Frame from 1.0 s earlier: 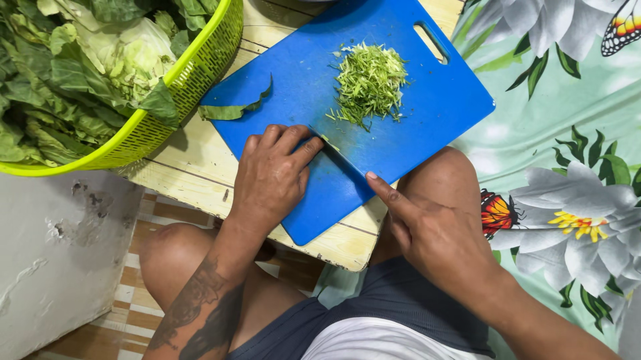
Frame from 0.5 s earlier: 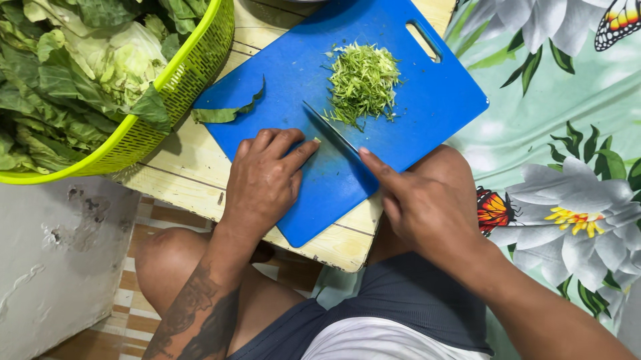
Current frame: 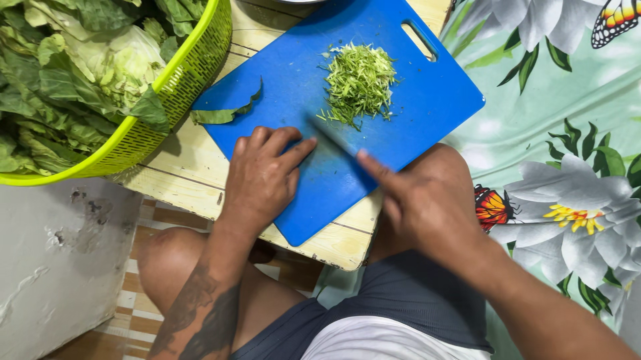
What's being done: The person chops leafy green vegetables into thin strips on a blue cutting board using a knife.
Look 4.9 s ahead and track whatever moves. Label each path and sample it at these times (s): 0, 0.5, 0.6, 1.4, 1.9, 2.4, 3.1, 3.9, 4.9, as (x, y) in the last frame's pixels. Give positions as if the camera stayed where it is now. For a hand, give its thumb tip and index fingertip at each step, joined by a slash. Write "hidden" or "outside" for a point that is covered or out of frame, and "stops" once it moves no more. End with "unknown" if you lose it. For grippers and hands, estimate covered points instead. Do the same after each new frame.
kitchen knife with black handle: (346, 147) (369, 151) (381, 125) (423, 114) (409, 122) (421, 135) (413, 88) (412, 138) (375, 168)
long green leaf strip: (230, 114) (230, 114) (230, 114) (230, 114) (230, 114) (230, 114) (235, 109) (322, 140) (294, 165)
left hand: (293, 165)/(312, 136) (302, 133)/(292, 133) (298, 128)/(288, 131) (345, 123)/(366, 66) (321, 110)/(324, 92) (329, 101)/(359, 48) (246, 124)/(233, 105) (311, 139)/(294, 118) (279, 172)/(275, 159)
right hand: (388, 197)/(362, 159) (397, 182)/(377, 143) (405, 156)/(389, 112) (457, 159)/(452, 130) (439, 158)/(436, 142) (454, 157)/(434, 157) (431, 146)/(435, 100) (431, 190)/(435, 148) (400, 210)/(392, 177)

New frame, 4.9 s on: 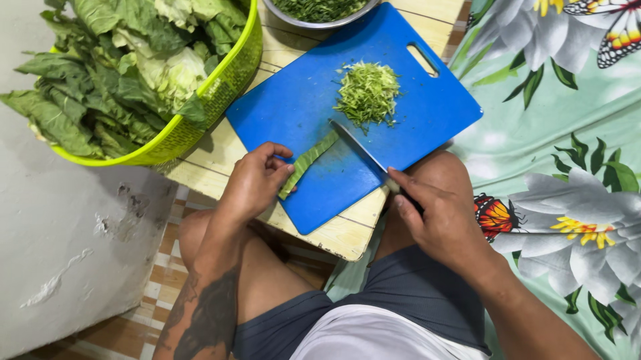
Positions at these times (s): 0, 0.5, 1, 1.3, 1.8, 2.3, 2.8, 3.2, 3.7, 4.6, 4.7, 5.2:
kitchen knife with black handle: (374, 163) (378, 152) (374, 160) (370, 163) (359, 160) (342, 141) (353, 157) (351, 154) (353, 159) stops
long green leaf strip: (306, 162) (300, 133) (318, 161) (320, 169) (319, 165) (315, 167) (312, 169) (312, 169) (311, 171) stops
left hand: (293, 167)/(291, 157) (301, 133)/(303, 121) (320, 200)/(319, 180) (330, 148)/(332, 134) (333, 147)/(333, 132) (331, 147)/(330, 132) (329, 147)/(328, 133) (329, 148)/(329, 132) (330, 149)/(328, 135) stops
right hand: (396, 202)/(389, 171) (401, 195)/(399, 161) (397, 206)/(396, 172) (391, 215)/(386, 174) (380, 222)/(370, 172) (371, 202)/(356, 150) (379, 215)/(364, 166) (379, 214)/(364, 163) (381, 218)/(367, 169) stops

